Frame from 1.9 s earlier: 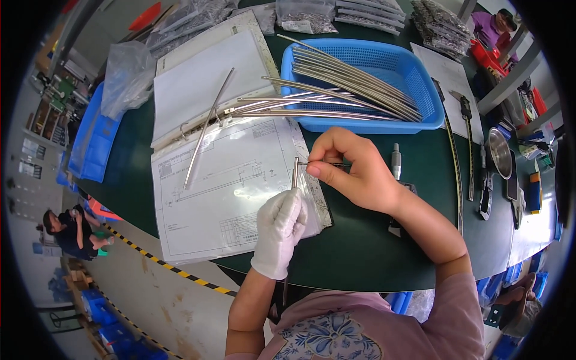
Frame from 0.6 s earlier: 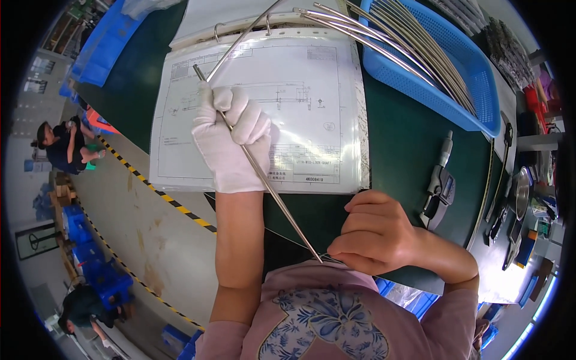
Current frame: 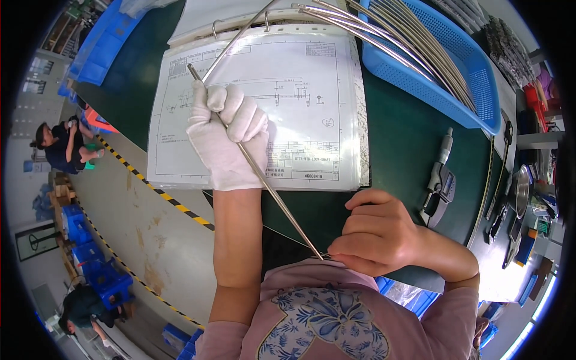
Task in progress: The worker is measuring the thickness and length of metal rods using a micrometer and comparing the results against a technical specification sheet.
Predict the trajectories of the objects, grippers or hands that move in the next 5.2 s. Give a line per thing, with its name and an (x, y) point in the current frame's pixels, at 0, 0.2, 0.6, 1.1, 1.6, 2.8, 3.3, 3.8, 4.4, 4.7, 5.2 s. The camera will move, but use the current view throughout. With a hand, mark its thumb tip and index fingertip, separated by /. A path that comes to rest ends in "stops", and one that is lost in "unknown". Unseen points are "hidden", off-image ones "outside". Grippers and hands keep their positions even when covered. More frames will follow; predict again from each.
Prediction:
black-handled pin gauge: (333, 257) (333, 254) (336, 248) (357, 211) (361, 202) (360, 204) (351, 212) (342, 216) (333, 218) (333, 219) (354, 200)
steel rod: (253, 163) (252, 162) (249, 163) (215, 156) (216, 136) (211, 143) (226, 117) (243, 98) (255, 95) (262, 94) (229, 52)
left hand: (198, 85)/(212, 110) (197, 84)/(213, 111) (200, 83)/(217, 109) (227, 73)/(254, 91) (275, 75)/(302, 100) (283, 71)/(309, 102) (295, 81)/(317, 114) (301, 82)/(321, 118) unknown
right hand: (336, 250)/(340, 247) (335, 253)/(343, 242) (337, 254)/(352, 239) (356, 216)/(364, 208) (358, 203)/(365, 196) (359, 209)/(363, 200) (351, 216)/(357, 204) (343, 223)/(349, 215) (336, 226)/(341, 219) (335, 224)/(341, 216) (340, 205)/(348, 200)

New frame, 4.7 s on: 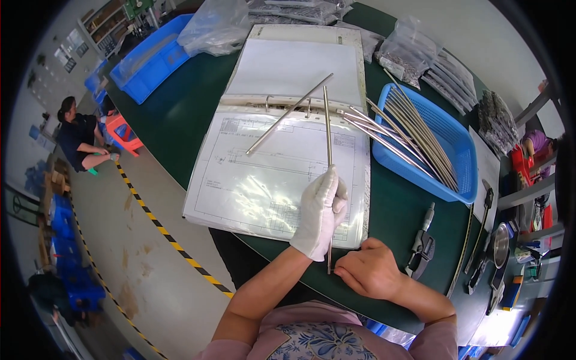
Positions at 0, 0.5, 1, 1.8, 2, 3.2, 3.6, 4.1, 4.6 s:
black-handled pin gauge: (336, 270) (353, 257) (342, 258) (342, 258) (341, 258) (336, 257) (338, 256) (340, 257) (360, 254)
steel rod: (330, 178) (303, 150) (283, 110) (271, 120) (276, 122) (301, 120) stops
steel rod: (290, 111) (290, 111) (290, 111) (277, 117) (286, 118) (304, 118) stops
steel rod: hidden hidden hidden hidden hidden (391, 157) (375, 149) (369, 144) (281, 207)
left hand: (329, 166)/(340, 196) (310, 135)/(311, 155) (294, 106)/(282, 107) (276, 115)/(261, 114) (289, 113)/(269, 104) (344, 111)/(350, 116) (324, 106)/(331, 133) (343, 124)/(355, 130) (220, 111)/(251, 163)
right hand: (337, 274)/(343, 268) (342, 261)/(349, 257) (336, 259)/(342, 257) unknown

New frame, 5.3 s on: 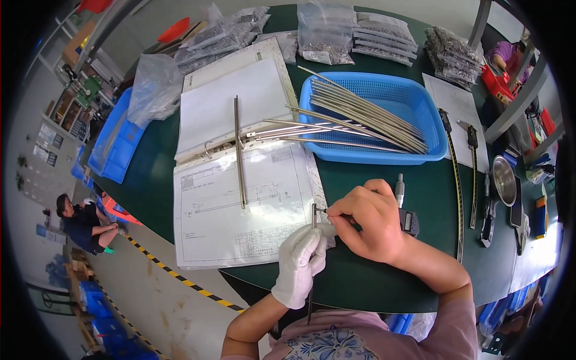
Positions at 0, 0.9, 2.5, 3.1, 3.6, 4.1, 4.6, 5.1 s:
black-handled pin gauge: (329, 211) (338, 207) (382, 181) (385, 182) (383, 180) (385, 175) (351, 216) (315, 277)
steel rod: (312, 263) (312, 260) hidden (343, 241) (340, 244) (339, 244) (279, 219) (254, 223)
right hand: (337, 215)/(338, 214) (334, 210)/(342, 207) (372, 182)/(373, 182) (393, 165)/(380, 165) (381, 177)/(379, 183) (370, 187)/(378, 173) (354, 216)/(351, 211) (322, 278)/(316, 275)

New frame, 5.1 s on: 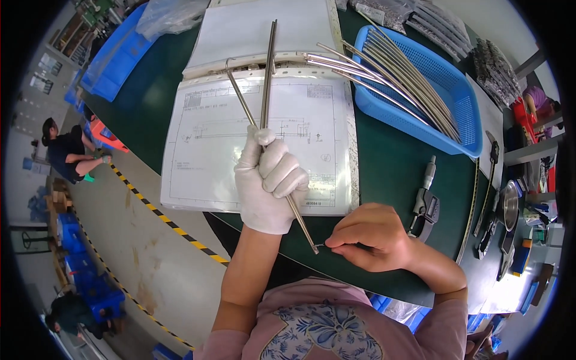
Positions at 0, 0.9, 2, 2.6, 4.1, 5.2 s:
black-handled pin gauge: (331, 245) (329, 243) (340, 241) (360, 216) (352, 208) (360, 212)
steel rod: (274, 165) (260, 171) (224, 188) (266, 148) (414, 102) (310, 104)
left hand: (253, 130)/(260, 141) (256, 126)/(273, 145) (269, 127)/(286, 138) (312, 127)/(340, 124) (312, 118)/(337, 125) (330, 131)/(352, 138)
right hand: (338, 246)/(335, 242) (334, 250)/(357, 242) (333, 247)/(344, 237) (354, 219)/(359, 220) (351, 202)/(350, 207) (358, 217)/(360, 214)

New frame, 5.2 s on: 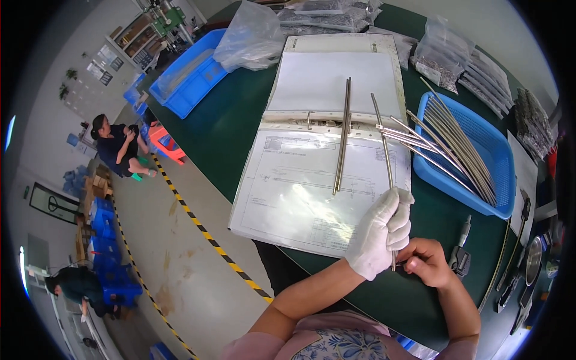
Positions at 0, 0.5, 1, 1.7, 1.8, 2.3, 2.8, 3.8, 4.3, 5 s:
black-handled pin gauge: (402, 262) (410, 265) (407, 267) (402, 263) (401, 264) (395, 262) (391, 262) (404, 248) (456, 192) (465, 202)
steel rod: (392, 183) (392, 186) (396, 188) (336, 134) (347, 136) (411, 132) (411, 132) (411, 132) hidden hidden
steel rod: (441, 168) (441, 168) (441, 168) (441, 168) (441, 168) (441, 168) (441, 173) (431, 218) (393, 180) (398, 185)
left hand: (391, 191)/(407, 200) (395, 196)/(411, 205) (399, 196)/(413, 207) (322, 141)/(323, 136) (326, 139)/(324, 133) (373, 122)/(368, 123) (395, 140)/(391, 144) (305, 137)/(340, 119) (400, 192)/(412, 181) (406, 195)/(416, 171)
right hand: (400, 266)/(402, 263) (396, 279)/(401, 266) (396, 278)/(398, 269) (387, 268)/(386, 267) (385, 268)/(384, 267) (380, 268)/(382, 266) (377, 267)/(377, 264) (392, 256)/(390, 251) (461, 204)/(488, 202) (470, 206)/(494, 214)

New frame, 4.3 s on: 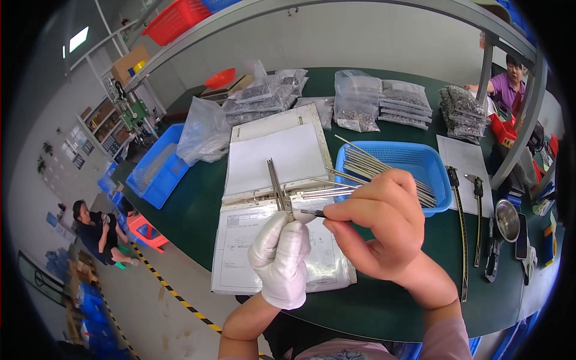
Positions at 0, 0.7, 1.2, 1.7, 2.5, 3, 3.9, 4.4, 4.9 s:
black-handled pin gauge: (319, 213) (311, 216) (335, 211) (389, 212) hidden hidden (361, 237) (360, 237) (366, 241)
steel rod: (290, 220) (304, 222) (308, 221) (353, 246) (349, 264) (349, 278) (332, 280) stops
left hand: (294, 226)/(305, 217) (305, 227)/(304, 211) (309, 229)/(309, 210) (344, 253)/(349, 235) (346, 246)/(356, 243) (345, 258)/(357, 251) (334, 271)/(344, 263) stops
right hand: (335, 219)/(340, 210) (323, 217)/(328, 215) (327, 211)/(343, 205) (379, 206)/(386, 211) (371, 209)/(380, 208) (378, 223)/(385, 224) (360, 241)/(366, 237) (357, 241)/(362, 234) (356, 243)/(361, 239)

